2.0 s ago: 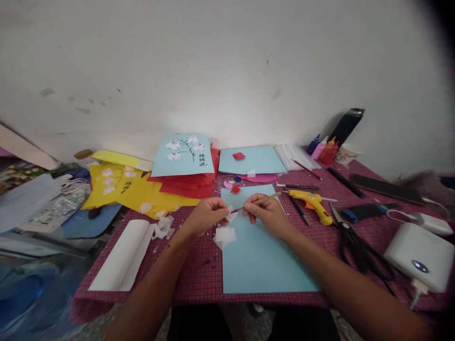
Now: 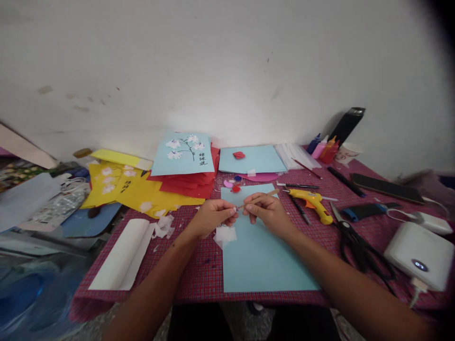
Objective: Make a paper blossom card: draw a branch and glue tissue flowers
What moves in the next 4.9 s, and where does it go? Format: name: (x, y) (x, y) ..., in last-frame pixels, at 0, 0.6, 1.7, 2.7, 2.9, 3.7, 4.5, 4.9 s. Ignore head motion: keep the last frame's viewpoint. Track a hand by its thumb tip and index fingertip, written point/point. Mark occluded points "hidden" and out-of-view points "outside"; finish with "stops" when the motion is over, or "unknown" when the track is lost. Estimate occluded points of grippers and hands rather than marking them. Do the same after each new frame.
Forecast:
wooden-handled paintbrush: (256, 200) (260, 197) (254, 205) (256, 202) (251, 212) (246, 219) (252, 209) (253, 210)
white tissue square: (234, 210) (226, 203) (219, 208) (219, 208) (219, 208) (219, 208) hidden hidden
white tissue square: hidden hidden hidden (226, 230) (226, 229) (228, 229) (233, 217) (234, 218)
left hand: (239, 211)/(236, 212) (227, 206)/(227, 207) (217, 217)/(219, 218) (219, 226)/(218, 233) (221, 225)/(219, 232) (225, 227)/(221, 232) (231, 216)/(230, 221) (235, 214)/(225, 223)
right hand: (246, 206)/(245, 206) (251, 197)/(252, 204) (242, 209)/(246, 216) (246, 203)/(241, 209) (240, 214)/(239, 211) (236, 225)/(236, 221) (239, 213)/(243, 211) (239, 214)/(243, 212)

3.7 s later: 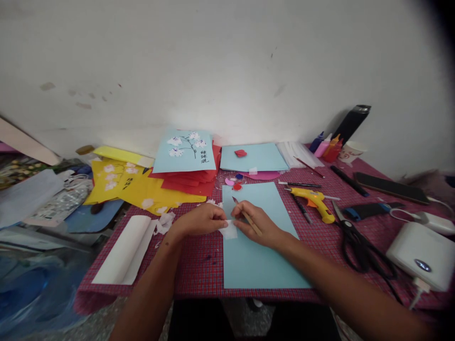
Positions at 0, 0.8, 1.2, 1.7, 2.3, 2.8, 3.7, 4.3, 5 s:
wooden-handled paintbrush: (247, 217) (254, 207) (254, 208) (255, 207) (258, 205) (253, 212) (260, 203) (259, 200) (254, 208)
white tissue square: (229, 226) (234, 215) (235, 216) (234, 215) (235, 210) (221, 199) (233, 205) (238, 206) (227, 198)
white tissue square: hidden hidden hidden hidden (237, 212) (232, 220) (230, 234) stops
left hand: (226, 225)/(222, 230) (232, 213)/(231, 219) (236, 212)/(226, 220) (236, 208)/(225, 218) (234, 212)/(227, 218) (223, 196)/(222, 204) (233, 202)/(230, 211) (235, 208)/(233, 213) (226, 196)/(226, 202)
right hand: (237, 222)/(237, 218) (240, 211)/(244, 209) (240, 212)/(244, 210) (242, 214)/(244, 207) (243, 208)/(249, 206) (239, 220)/(244, 216) (247, 200)/(246, 199) (247, 202)/(251, 199) (243, 210)/(239, 209)

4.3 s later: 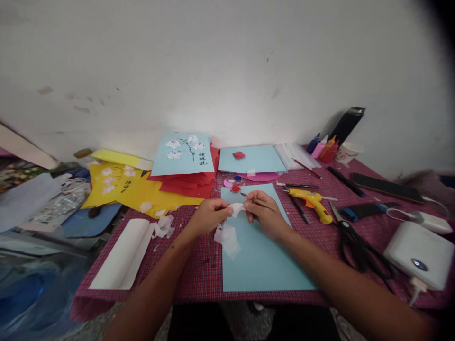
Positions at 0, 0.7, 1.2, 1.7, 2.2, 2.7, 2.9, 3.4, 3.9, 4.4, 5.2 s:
wooden-handled paintbrush: (257, 202) (252, 210) (253, 205) (259, 201) stops
white tissue square: (237, 208) (226, 200) (230, 204) (232, 207) (232, 206) (235, 210) (236, 211) (236, 213) (235, 215) (236, 210) (213, 206)
left hand: (233, 210)/(232, 215) (225, 198)/(224, 204) (231, 203)/(230, 208) (231, 209)/(233, 210) (233, 208)/(232, 212) (236, 213)/(236, 217) (237, 215)/(237, 219) (238, 214)/(239, 216) (238, 216)/(239, 220) (237, 213)/(240, 214) (211, 199)/(217, 196)
right hand: (245, 204)/(249, 200) (241, 212)/(238, 211) (248, 202)/(242, 205) (251, 197)/(249, 203) (248, 200)/(248, 207) (246, 201)/(248, 206) (247, 201)/(245, 204) (245, 202)/(244, 205) (248, 206)/(244, 202) (247, 200)/(251, 208) (248, 197)/(247, 204)

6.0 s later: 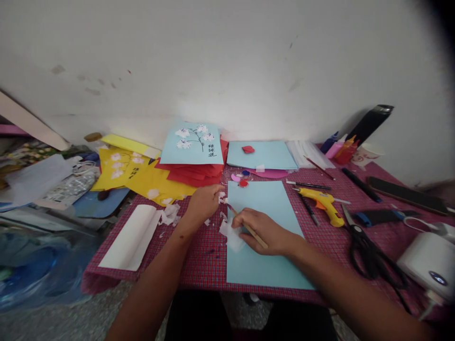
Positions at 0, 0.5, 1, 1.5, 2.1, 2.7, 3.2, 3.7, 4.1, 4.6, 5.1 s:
wooden-handled paintbrush: (248, 226) (247, 226) (265, 203) (267, 203) (270, 197) (269, 199) (269, 198) (269, 199) (267, 198) (276, 191) (245, 227)
white tissue square: (233, 230) (233, 229) (243, 206) (236, 197) (240, 200) (242, 201) (243, 203) (243, 204) (244, 203) (233, 198) (221, 198)
left hand: (220, 192)/(225, 188) (221, 192)/(225, 189) (245, 209)/(246, 209) (239, 200)/(238, 201) (242, 203)/(243, 202) (243, 202)/(242, 201) (247, 205)/(245, 205) (246, 205)/(244, 204) (246, 205)/(245, 204) (234, 195)/(234, 196) (219, 192)/(222, 193)
right hand: (245, 238)/(236, 231) (241, 234)/(238, 231) (249, 206)/(254, 203) (264, 195)/(252, 198) (263, 191)/(255, 196) (257, 198)/(253, 202) (256, 200)/(253, 199) (257, 201)/(253, 200) (255, 196)/(253, 205) (267, 189)/(261, 191) (242, 234)/(235, 230)

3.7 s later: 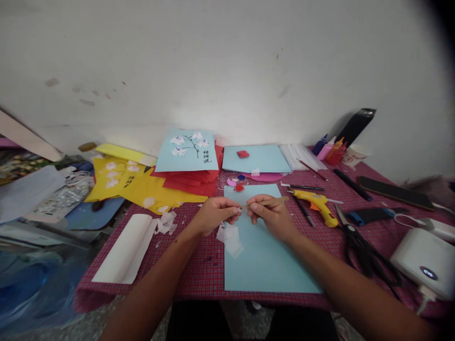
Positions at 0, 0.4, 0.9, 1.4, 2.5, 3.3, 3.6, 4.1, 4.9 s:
wooden-handled paintbrush: (263, 203) (261, 202) (270, 194) (242, 232) (248, 225) (245, 230) (249, 224) (252, 220) (260, 210)
white tissue square: (239, 209) (239, 208) (229, 204) (217, 204) (218, 206) hidden hidden hidden hidden
white tissue square: hidden hidden hidden hidden hidden (230, 233) (232, 233) (236, 231) (238, 217)
left hand: (242, 210)/(240, 208) (241, 210)/(241, 209) (230, 201)/(229, 201) (215, 197)/(218, 198) (215, 200)/(218, 202) (216, 198)/(220, 196) (223, 200)/(227, 200) (230, 235)/(228, 226) (242, 224)/(238, 223)
right hand: (251, 205)/(248, 204) (249, 200)/(249, 210) (261, 194)/(256, 196) (239, 239)/(231, 236) (242, 232)/(239, 229) (242, 235)/(238, 234) (244, 232)/(241, 229) (245, 227)/(245, 222) (247, 217)/(251, 214)

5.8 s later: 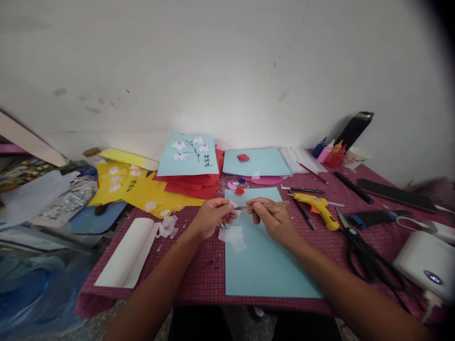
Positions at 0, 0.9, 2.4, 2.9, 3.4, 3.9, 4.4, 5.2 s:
wooden-handled paintbrush: (262, 206) (262, 206) (264, 201) (248, 224) (257, 213) (265, 205) (264, 212) (260, 212)
white tissue square: (233, 207) (237, 208) (234, 210) (218, 205) hidden hidden hidden hidden
white tissue square: hidden hidden (236, 233) (236, 234) (237, 220) (234, 211) (235, 213) (241, 216)
left hand: (237, 205)/(235, 206) (239, 207)/(238, 206) (236, 208)/(235, 208) (214, 202)/(221, 198) (235, 213)/(236, 203) (238, 210)/(238, 211) (239, 211)/(237, 214) (244, 217)/(239, 227)
right hand: (255, 203)/(249, 215) (251, 206)/(248, 206) (256, 198)/(255, 207) (245, 229)/(240, 225) (247, 218)/(247, 217) (258, 204)/(249, 192) (252, 209)/(247, 204) (245, 217)/(249, 214)

